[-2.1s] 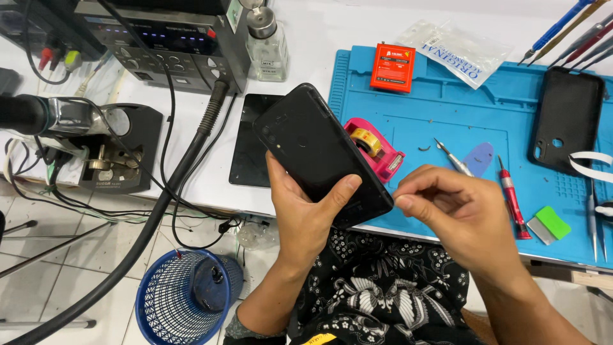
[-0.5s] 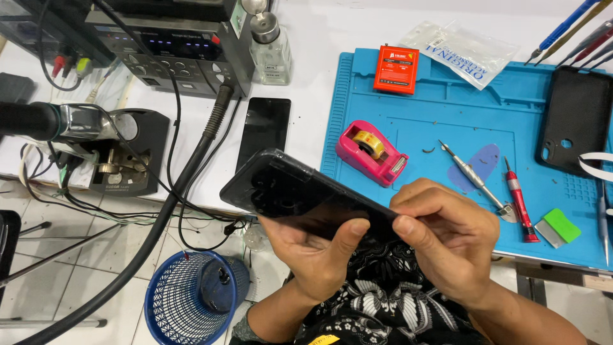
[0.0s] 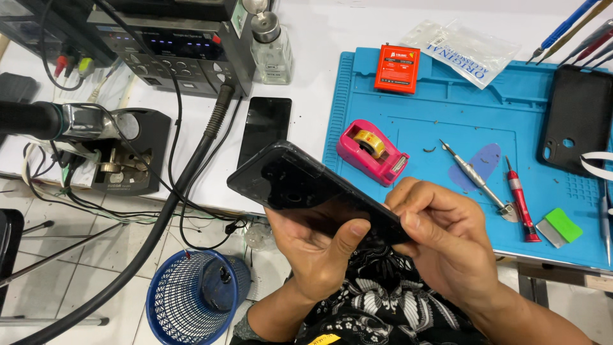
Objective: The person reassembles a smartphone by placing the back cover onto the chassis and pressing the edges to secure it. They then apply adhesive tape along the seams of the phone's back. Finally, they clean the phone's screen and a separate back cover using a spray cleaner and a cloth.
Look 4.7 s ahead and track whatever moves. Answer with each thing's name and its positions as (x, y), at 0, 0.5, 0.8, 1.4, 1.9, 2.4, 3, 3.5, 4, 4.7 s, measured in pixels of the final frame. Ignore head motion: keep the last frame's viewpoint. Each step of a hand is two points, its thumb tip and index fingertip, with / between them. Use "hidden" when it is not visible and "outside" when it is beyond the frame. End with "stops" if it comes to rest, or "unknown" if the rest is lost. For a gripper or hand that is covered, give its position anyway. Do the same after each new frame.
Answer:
black smartphone: (316, 196) (326, 195) (324, 191) (353, 182) (343, 162) (338, 153) (385, 209) (379, 208) (362, 207) (349, 201)
left hand: (359, 226)/(298, 182) (362, 230)/(316, 180) (358, 225)/(313, 173) (381, 217)/(340, 153) (344, 186)/(312, 138) (342, 180)/(298, 133) (339, 191)/(367, 189) (378, 216)/(376, 189) (339, 189)/(330, 178) (322, 178)/(315, 166)
right hand: (410, 221)/(404, 234) (402, 225)/(407, 238) (421, 226)/(394, 230) (433, 184)/(424, 229) (463, 190)/(458, 221) (464, 182)/(427, 161) (422, 177)/(420, 195) (391, 214)/(404, 210) (403, 158)/(397, 142) (408, 159)/(404, 170)

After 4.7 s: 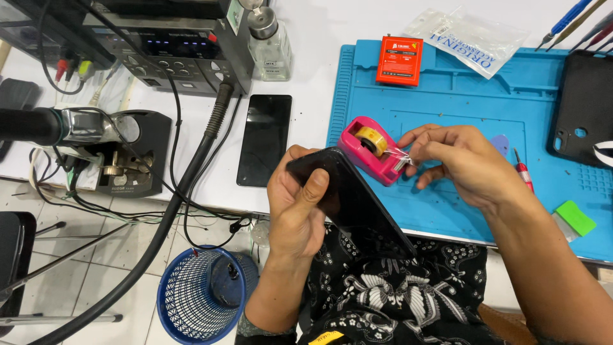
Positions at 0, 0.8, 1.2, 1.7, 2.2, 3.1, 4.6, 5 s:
black smartphone: (352, 201) (356, 201) (379, 209) (378, 205) (373, 204) (382, 217) (350, 166) (351, 176)
clear tape strip: (400, 155) (402, 177) (404, 193) (395, 186) (393, 179) hidden hidden hidden
left hand: (324, 179)/(317, 166) (335, 175)/(329, 168) (366, 189)/(356, 176) (373, 196)/(361, 184) (372, 200)/(359, 188) (376, 212)/(362, 200) (348, 169)/(339, 144) (360, 185)/(350, 156)
right hand: (413, 154)/(409, 166) (420, 189)/(434, 183) (414, 200)/(418, 198) (404, 194)/(411, 193) (400, 194)/(408, 173) (405, 196)/(412, 207) (413, 158)/(409, 143) (399, 168)/(395, 167)

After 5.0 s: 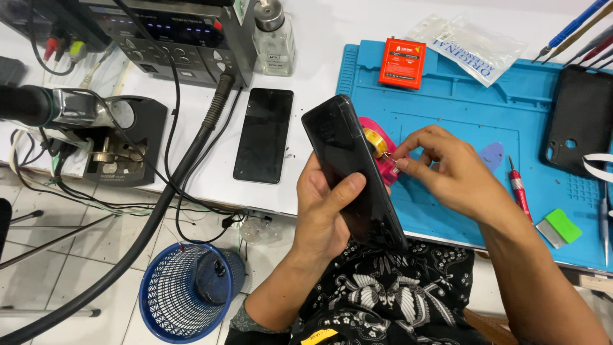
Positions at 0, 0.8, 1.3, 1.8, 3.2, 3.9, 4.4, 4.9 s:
black smartphone: (354, 172) (343, 166) (349, 168) (335, 164) (326, 180) (337, 195) (336, 160) (337, 152)
left hand: (364, 182)/(354, 153) (362, 182)/(337, 146) (366, 183)/(341, 146) (371, 181)/(326, 145) (361, 195)/(305, 164) (368, 214)/(325, 178) (341, 169)/(318, 141) (326, 158)/(317, 133)
right hand: (400, 168)/(395, 167) (403, 174)/(410, 179) (417, 176)/(417, 179) (408, 221)/(411, 221) (387, 223)/(398, 216) (410, 210)/(416, 240) (437, 191)/(419, 183) (397, 161)/(396, 164)

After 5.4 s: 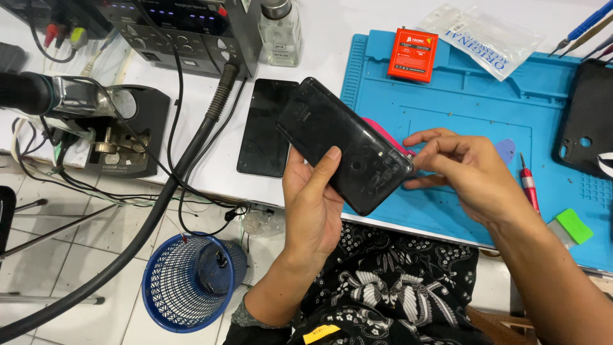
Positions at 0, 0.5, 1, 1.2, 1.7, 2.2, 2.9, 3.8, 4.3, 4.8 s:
black smartphone: (345, 147) (354, 157) (358, 153) (360, 157) (374, 169) (369, 171) (368, 171) (388, 185) (424, 164) (374, 172)
left hand: (337, 155)/(323, 126) (354, 166)/(341, 134) (358, 160)/(344, 128) (367, 168)/(352, 133) (398, 193)/(368, 151) (395, 193)/(361, 152) (394, 195)/(361, 156) (394, 194)/(381, 150) (295, 155)/(365, 153) (372, 174)/(368, 134)
right hand: (420, 165)/(417, 174) (416, 173)/(415, 179) (419, 173)/(420, 176) (428, 178)/(430, 178) (425, 192)/(426, 189) (416, 185)/(423, 181) (412, 210)/(412, 185) (454, 174)/(426, 208) (474, 149)/(480, 146) (418, 163)/(409, 159)

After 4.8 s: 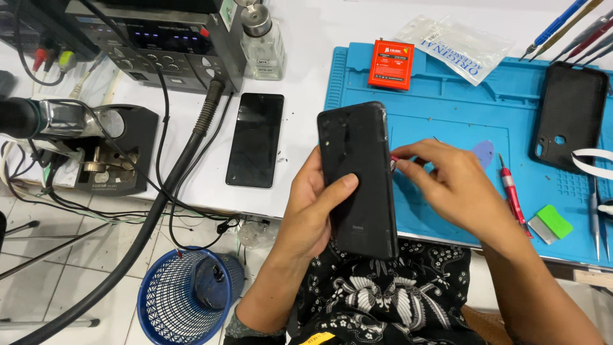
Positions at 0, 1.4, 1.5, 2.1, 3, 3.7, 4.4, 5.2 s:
black smartphone: (357, 179) (350, 187) (351, 188) (355, 184) (357, 191) (364, 200) (378, 216) (421, 226)
left hand: (354, 181)/(350, 143) (365, 189)/(356, 151) (364, 189)/(357, 154) (379, 195)/(348, 160) (382, 207)/(346, 172) (386, 222)/(352, 181) (382, 215)/(385, 178) (421, 255)/(403, 216)
right hand: (401, 168)/(393, 165) (397, 179)/(401, 184) (397, 179)/(401, 184) (402, 195)/(405, 189) (395, 197)/(398, 201) (408, 205)/(409, 216) (450, 190)/(408, 208) (433, 236)/(431, 218)

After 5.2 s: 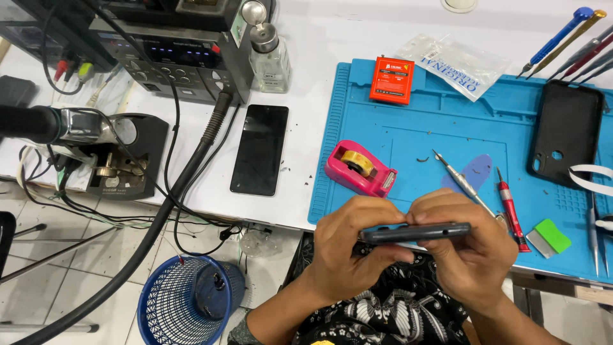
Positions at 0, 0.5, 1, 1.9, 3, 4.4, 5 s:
black smartphone: (415, 234) (392, 248) (386, 239) (341, 213) (359, 217) (370, 226) (394, 234)
left hand: (413, 261)/(397, 223) (393, 256)/(387, 239) (386, 251)/(385, 234) (343, 203)/(338, 197) (373, 210)/(368, 204) (388, 232)/(375, 222) (403, 247)/(393, 235)
right hand: (427, 243)/(425, 226) (407, 238)/(405, 233) (404, 248)/(403, 232) (386, 184)/(386, 185) (392, 204)/(394, 206) (375, 220)/(387, 222) (402, 195)/(412, 228)

